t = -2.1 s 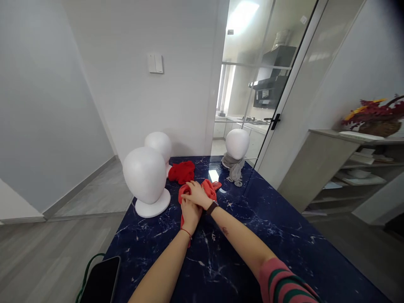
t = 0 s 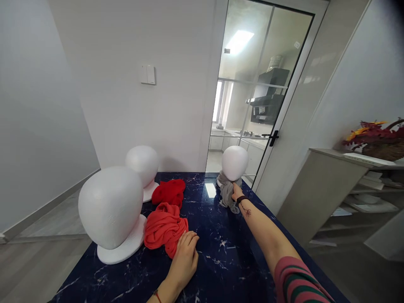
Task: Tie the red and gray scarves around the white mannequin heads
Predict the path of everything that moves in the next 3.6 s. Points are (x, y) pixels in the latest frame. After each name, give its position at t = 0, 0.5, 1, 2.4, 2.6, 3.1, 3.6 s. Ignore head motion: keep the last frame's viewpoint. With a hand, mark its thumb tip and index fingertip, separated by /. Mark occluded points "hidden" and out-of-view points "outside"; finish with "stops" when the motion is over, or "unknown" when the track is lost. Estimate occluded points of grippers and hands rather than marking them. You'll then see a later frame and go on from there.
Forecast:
gray scarf: hidden (227, 225) (221, 297) outside outside outside outside
white mannequin head: hidden (233, 186) (227, 215) (224, 212) stops
left hand: (192, 250)/(202, 239) (194, 247)/(201, 233) (208, 271)/(215, 253) (209, 277)/(217, 273) (214, 273)/(214, 265) (207, 275)/(207, 272) (210, 269)/(202, 274)

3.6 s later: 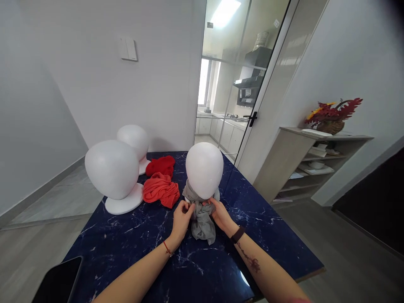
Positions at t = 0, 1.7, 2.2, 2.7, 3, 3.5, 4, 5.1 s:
gray scarf: (202, 221) (200, 200) (191, 196) (237, 234) (236, 209) (188, 193) (243, 249) (146, 186)
left hand: (194, 206)/(188, 210) (174, 203)/(179, 192) (189, 209)/(191, 201) stops
right hand: (209, 197)/(210, 202) (236, 180)/(233, 181) (188, 130)/(189, 128) (288, 205)/(287, 200) (241, 224)/(244, 209) (205, 131)/(203, 129) unknown

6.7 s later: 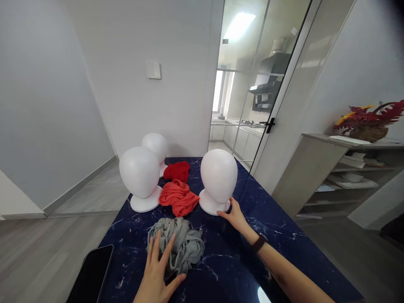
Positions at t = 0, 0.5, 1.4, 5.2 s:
white mannequin head: (218, 178) (229, 172) (134, 220) (128, 227)
left hand: (176, 266)/(172, 238) (181, 256)/(178, 229) outside (175, 268)/(179, 251)
right hand: (219, 210)/(226, 197) (215, 197)/(223, 187) (129, 254)/(153, 223) unknown

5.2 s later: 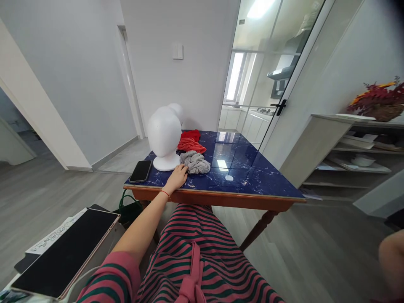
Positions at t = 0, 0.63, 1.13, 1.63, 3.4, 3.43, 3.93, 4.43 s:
gray scarf: (195, 162) (195, 162) (195, 162) (195, 162) (192, 168) (194, 169) (233, 151) (234, 153)
white mannequin head: (164, 135) (164, 135) (164, 135) (164, 135) (165, 136) (161, 136) (214, 128) (213, 137)
left hand: (187, 173)/(189, 168) (187, 174)/(189, 168) (186, 174)/(189, 168) (184, 178)/(188, 170) (172, 158)/(160, 155) (172, 158)/(161, 155) (213, 152)/(203, 142) (212, 163)/(204, 148)

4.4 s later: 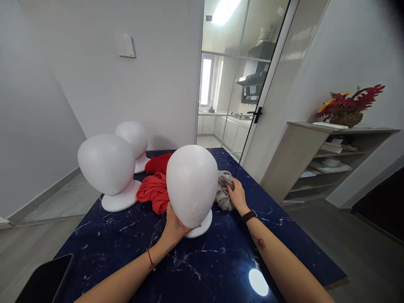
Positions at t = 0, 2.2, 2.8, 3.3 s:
gray scarf: (223, 190) hidden (188, 245) (205, 242)
white mannequin head: (192, 187) (185, 182) stops

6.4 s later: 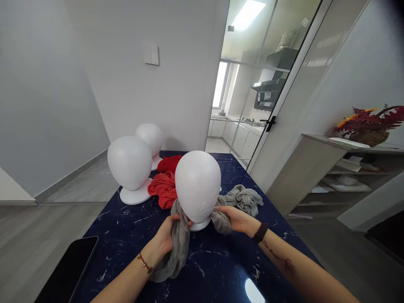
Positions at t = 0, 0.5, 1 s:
gray scarf: (220, 217) (210, 222) (197, 234)
right hand: (214, 208)/(212, 209) (201, 219)/(205, 220) (200, 244)/(196, 232)

